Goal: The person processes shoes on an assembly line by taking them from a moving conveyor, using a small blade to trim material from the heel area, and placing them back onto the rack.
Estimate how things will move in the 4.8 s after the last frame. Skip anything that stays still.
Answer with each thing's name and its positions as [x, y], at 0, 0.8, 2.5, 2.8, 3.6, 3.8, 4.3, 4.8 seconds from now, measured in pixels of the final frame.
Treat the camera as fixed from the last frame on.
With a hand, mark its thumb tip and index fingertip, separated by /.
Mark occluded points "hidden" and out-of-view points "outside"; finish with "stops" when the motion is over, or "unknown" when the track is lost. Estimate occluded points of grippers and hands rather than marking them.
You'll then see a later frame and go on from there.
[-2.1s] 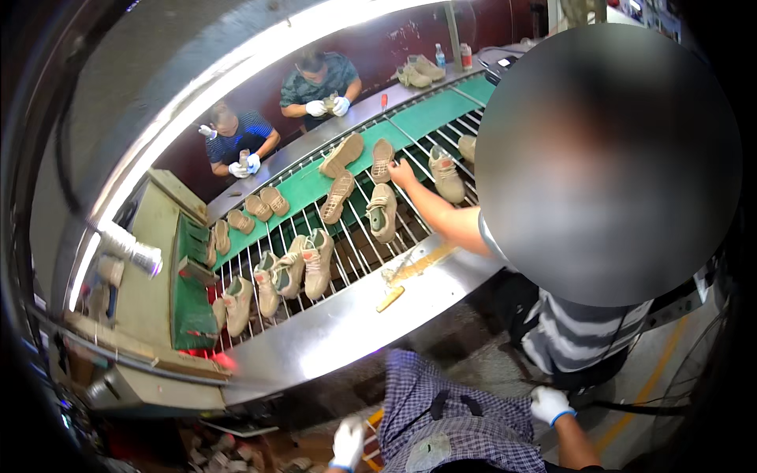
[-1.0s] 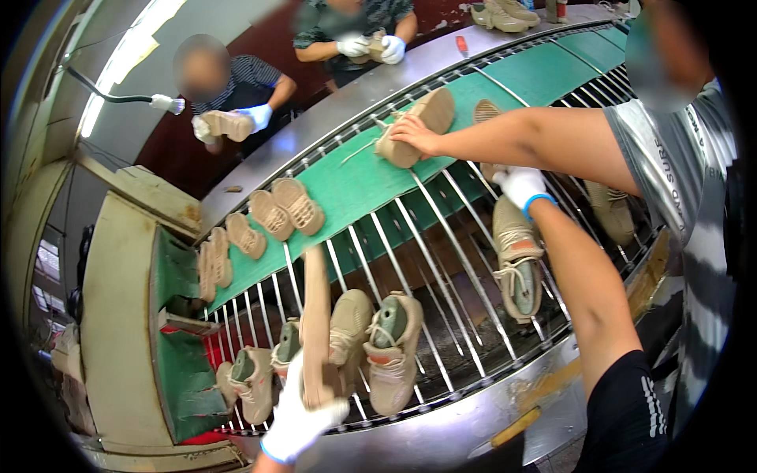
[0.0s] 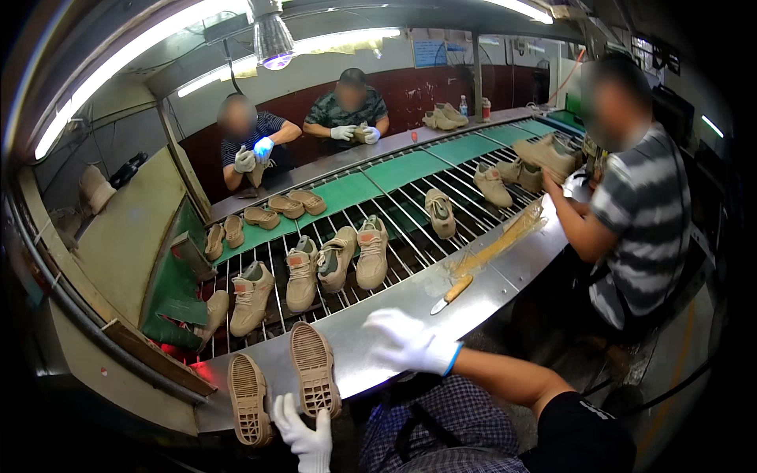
tan rubber sole: [313, 369] [294, 329] [327, 358] [337, 351] [337, 354] [339, 359] [378, 389] [391, 415]
beige laced shoe upper: [440, 213] [439, 204] [241, 372] stops
beige laced shoe upper: [492, 184] [492, 184] hidden hidden [435, 396] [418, 417] [427, 419] [428, 448]
left hand: [323, 416]/[289, 398] [305, 386]/[294, 370] [310, 400]/[308, 390] [329, 385]/[321, 375] [397, 418]/[392, 403] [336, 328]/[318, 320] [368, 367]/[368, 344] [407, 441]/[395, 396]
right hand: [375, 351]/[369, 324] [445, 205]/[444, 207] unknown

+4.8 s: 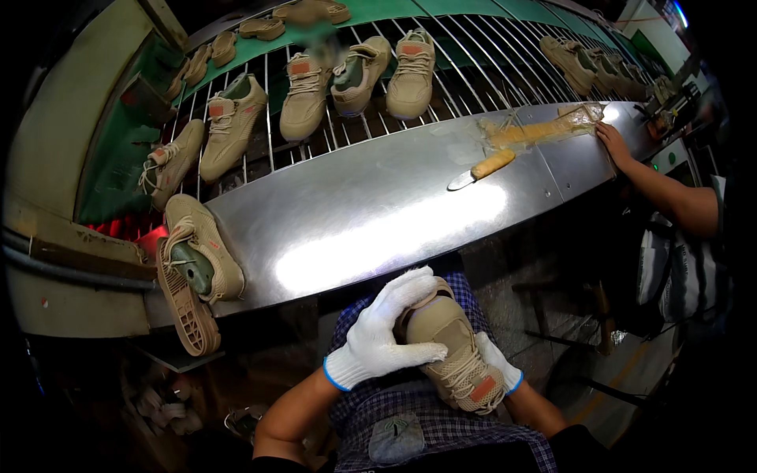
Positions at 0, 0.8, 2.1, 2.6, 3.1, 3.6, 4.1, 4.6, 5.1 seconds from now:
tan rubber sole: [422, 313] [423, 322] [485, 310] [499, 320] [361, 272] [390, 296] [428, 326] [398, 308] [385, 306]
beige laced shoe upper: [455, 352] [455, 349] [495, 344] [506, 353] [408, 328] [385, 353] [385, 342] [379, 358] [376, 359]
left hand: [440, 354]/[429, 280] [448, 337]/[453, 281] [462, 338]/[487, 283] [479, 367]/[481, 303] [390, 308]/[360, 232] [368, 324]/[368, 266] [373, 305]/[368, 254] [380, 273]/[380, 269] [371, 267]/[364, 272]
right hand: [475, 328]/[440, 339] [483, 328]/[444, 334] [527, 333]/[477, 337] [520, 339]/[475, 338] [421, 333]/[410, 316] [428, 345]/[413, 311] [369, 264]/[360, 253] [419, 353]/[408, 293] [405, 333]/[382, 291]

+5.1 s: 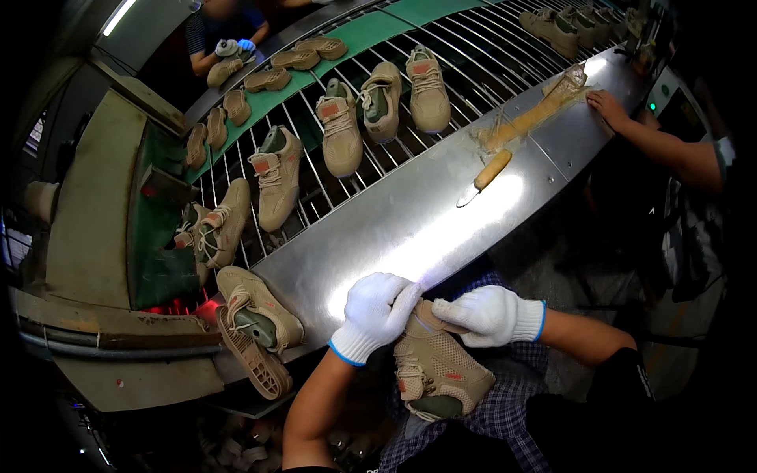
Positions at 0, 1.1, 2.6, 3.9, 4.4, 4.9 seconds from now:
tan rubber sole: [438, 317] [421, 300] [372, 223] [459, 360] [462, 362] [456, 353]
beige laced shoe upper: [439, 367] [424, 350] [333, 284] [450, 330] [435, 316] [436, 317]
left hand: [418, 286]/[413, 291] [362, 273]/[380, 263] [347, 291]/[276, 224] [442, 290]/[452, 295] [470, 379]/[437, 351] [464, 368]/[428, 343]
right hand: [460, 337]/[433, 304] [445, 358]/[422, 316] [375, 189]/[356, 177] [463, 388]/[449, 346] [471, 379]/[464, 340] [474, 375]/[457, 327]

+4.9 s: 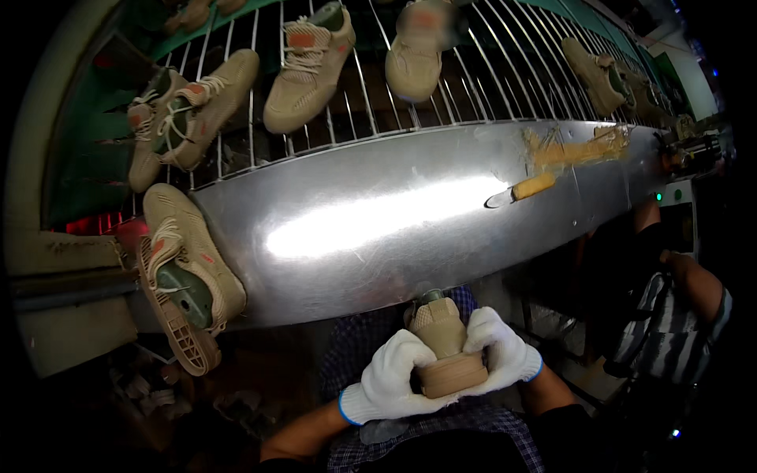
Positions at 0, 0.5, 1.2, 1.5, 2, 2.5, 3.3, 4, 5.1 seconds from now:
tan rubber sole: [452, 375] [453, 363] [337, 177] [334, 170] [367, 245] [391, 243] [419, 211] [394, 207] [398, 219]
beige laced shoe upper: [439, 328] [440, 327] [291, 216] [303, 214] [376, 282] [379, 288] [389, 254] [386, 244] [389, 264]
small yellow-handled knife: [523, 190] [523, 190] [523, 190] [523, 190] [539, 164] [407, 258] [410, 264] [501, 196] [442, 265]
left hand: [458, 394]/[431, 362] [445, 394]/[414, 338] [258, 198]/[193, 141] [249, 184]/[213, 156] [357, 307]/[317, 306] [378, 301]/[338, 221] [375, 284]/[357, 203] [443, 209]/[419, 164] [382, 265]/[362, 200]
right hand: [458, 398]/[460, 346] [458, 389]/[452, 318] [398, 193]/[376, 163] [374, 201]/[357, 172] [544, 171]/[536, 152] [426, 289]/[416, 267] [413, 275]/[437, 263] [493, 203]/[503, 171] [450, 284]/[427, 245]

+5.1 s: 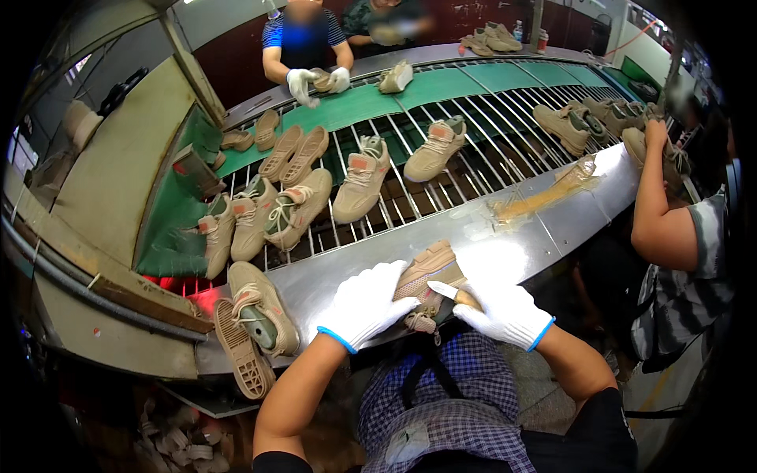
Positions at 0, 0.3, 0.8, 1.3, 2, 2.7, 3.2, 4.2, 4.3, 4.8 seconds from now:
tan rubber sole: [241, 349] [241, 349] [241, 349] [241, 349] [241, 349] [241, 349] [241, 349] [394, 352] [423, 364] [444, 363]
tan rubber sole: [420, 263] [391, 292] [388, 277] [407, 261] [422, 326] [528, 168] [538, 133] stops
beige laced shoe upper: [263, 307] [263, 307] [263, 307] [263, 307] [263, 307] [263, 307] [249, 297] [472, 367] [480, 380] [467, 398]
beige laced shoe upper: [420, 296] [416, 312] [415, 297] [415, 292] [409, 369] [511, 164] [526, 134] stops
small yellow-handled knife: [457, 296] [459, 279] [463, 288] [516, 255] [495, 250] stops
left hand: [417, 303]/[400, 264] [447, 299]/[418, 250] [434, 311]/[435, 264] [342, 263]/[333, 248] [396, 273]/[407, 290] [315, 363]/[273, 356] [257, 317]/[234, 311] [374, 329]/[372, 312] [416, 348]/[407, 315] [451, 398]/[450, 336]
right hand: [465, 308]/[445, 285] [461, 294]/[450, 276] [462, 301]/[469, 287] [463, 258]/[462, 244] [433, 357]/[430, 344] [548, 176]/[527, 175] [392, 339]/[390, 329] [498, 344]/[448, 371] [509, 353]/[464, 370] [474, 389]/[460, 385]

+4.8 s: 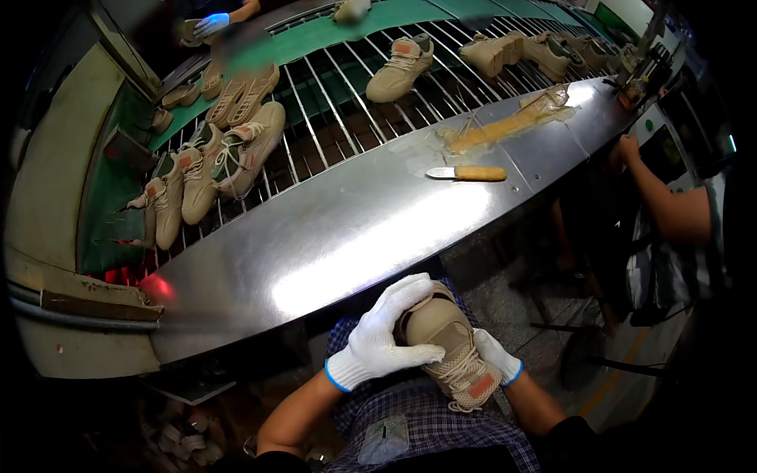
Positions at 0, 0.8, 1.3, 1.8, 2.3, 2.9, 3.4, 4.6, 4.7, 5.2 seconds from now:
tan rubber sole: [423, 317] [444, 331] [477, 310] [471, 320] [476, 328] [447, 308] [357, 289] [352, 314] [360, 328] [356, 322]
beige laced shoe upper: [453, 349] [470, 341] [493, 340] [487, 349] [487, 358] [468, 340] [362, 352] [339, 366] [338, 370] [343, 373]
left hand: [437, 357]/[426, 283] [465, 326]/[471, 266] [466, 322]/[498, 272] [455, 338]/[484, 286] [456, 351]/[488, 307] [446, 373]/[415, 286] [330, 323]/[313, 261] [323, 325]/[320, 286] [330, 313]/[331, 293] [331, 291]/[328, 298]
right hand: [460, 337]/[443, 333] [491, 314]/[454, 323] [513, 318]/[476, 313] [511, 328]/[475, 318] [509, 338]/[475, 327] [486, 306]/[448, 304] [380, 352]/[391, 321] [359, 362]/[380, 305] [343, 379]/[377, 314] [363, 338]/[351, 297]

